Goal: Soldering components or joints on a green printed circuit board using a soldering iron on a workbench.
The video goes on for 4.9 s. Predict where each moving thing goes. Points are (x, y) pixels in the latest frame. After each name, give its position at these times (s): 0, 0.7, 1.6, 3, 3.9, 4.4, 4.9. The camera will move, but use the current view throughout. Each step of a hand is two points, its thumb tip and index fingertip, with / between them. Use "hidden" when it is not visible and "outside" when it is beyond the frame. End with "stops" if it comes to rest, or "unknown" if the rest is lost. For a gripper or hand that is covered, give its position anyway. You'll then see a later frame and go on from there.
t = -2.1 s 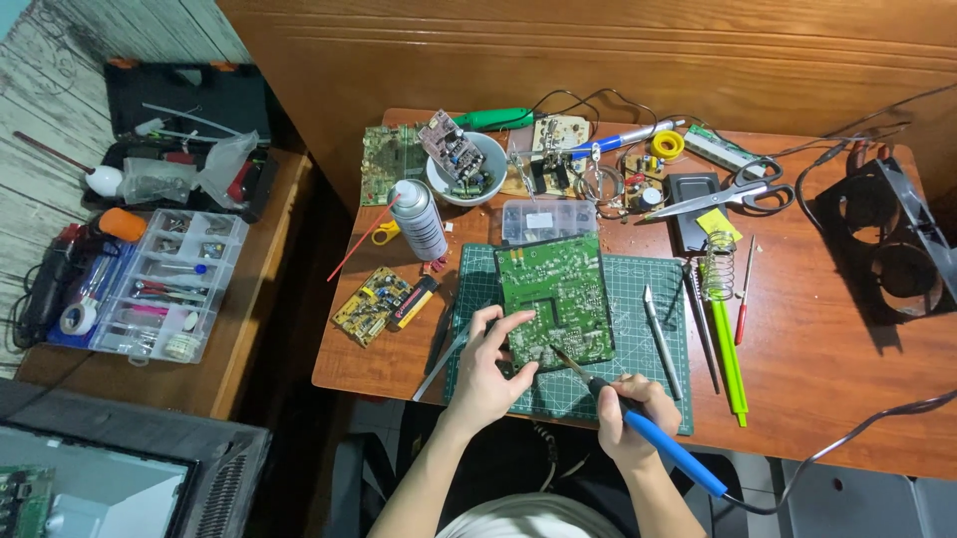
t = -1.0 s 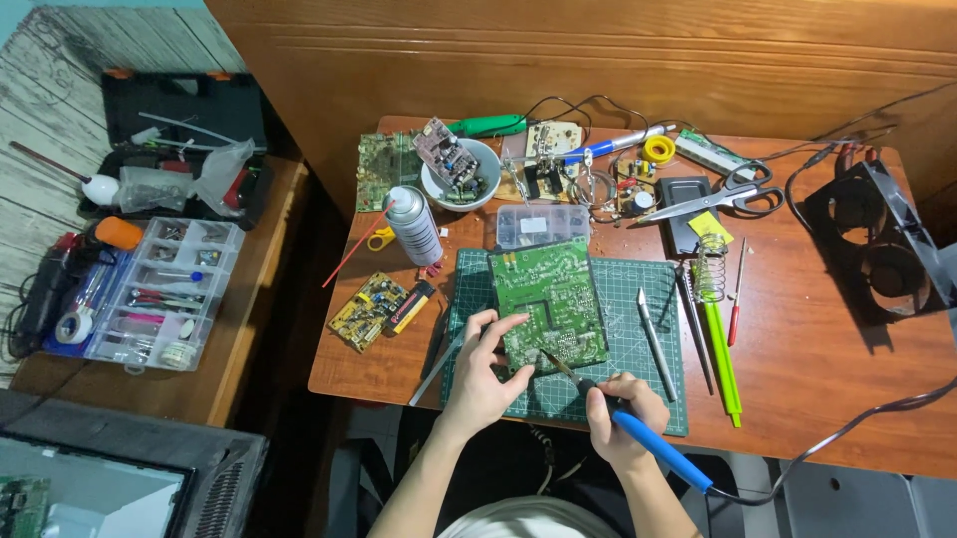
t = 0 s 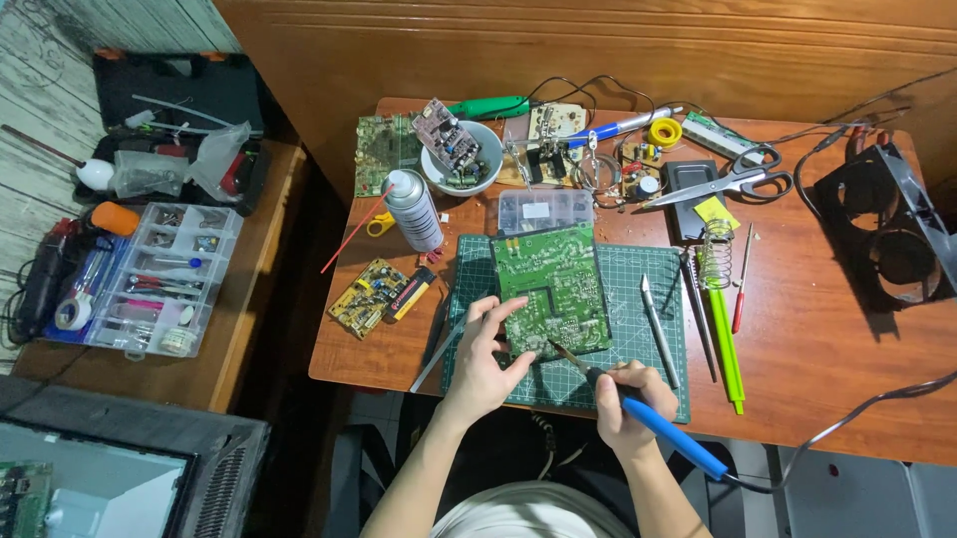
left hand: (533, 353)/(526, 301) (531, 354)/(529, 306) (531, 353)/(531, 310) stops

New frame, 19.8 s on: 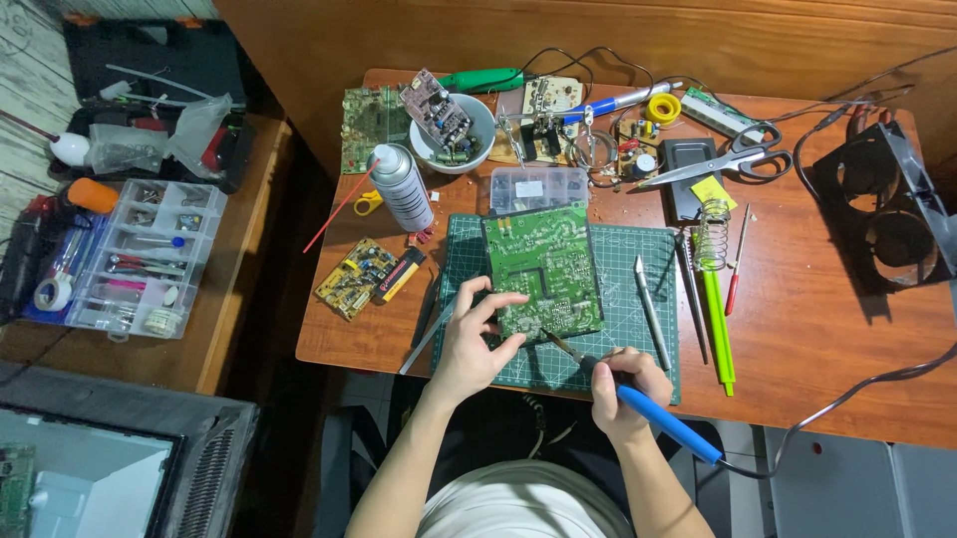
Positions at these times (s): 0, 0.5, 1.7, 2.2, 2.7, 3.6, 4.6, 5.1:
right hand: (603, 360)/(603, 372) (607, 362)/(607, 371) (604, 363)/(604, 373) (600, 362)/(600, 374) (603, 367)/(606, 375) (591, 370)/(597, 377) (586, 371)/(591, 379) (598, 374)/(599, 380)

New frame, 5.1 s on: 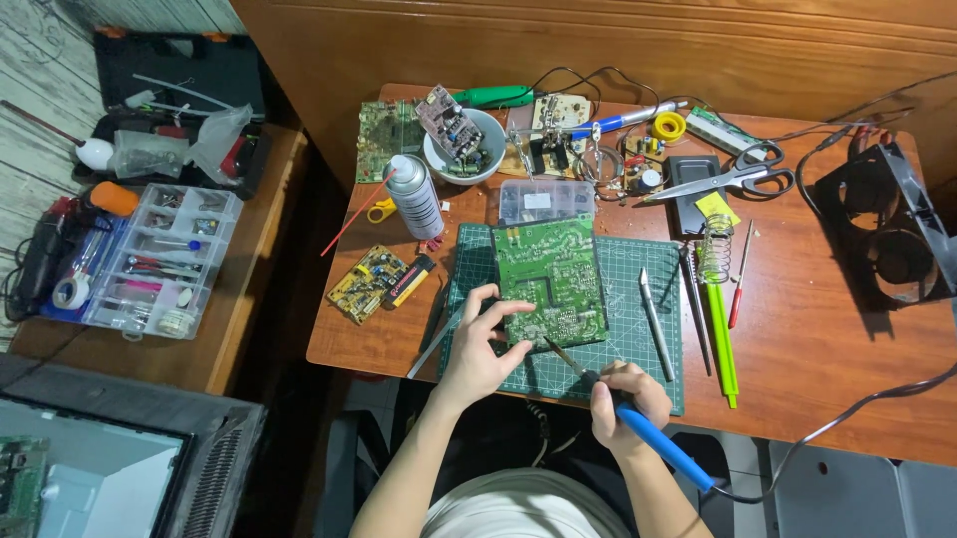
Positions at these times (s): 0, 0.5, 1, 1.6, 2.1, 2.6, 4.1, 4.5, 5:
blue-handled soldering iron: (628, 414) (629, 414) (626, 410) (635, 415) (632, 413) (631, 414) (644, 420) (640, 417) (670, 398)
right hand: (603, 381)/(603, 387) (602, 382)/(605, 388) (596, 377)/(602, 386) (610, 383)/(613, 389) (609, 382)/(611, 391) (606, 384)/(609, 389) (620, 385)/(621, 395) (616, 385)/(616, 393) (649, 371)/(651, 378)

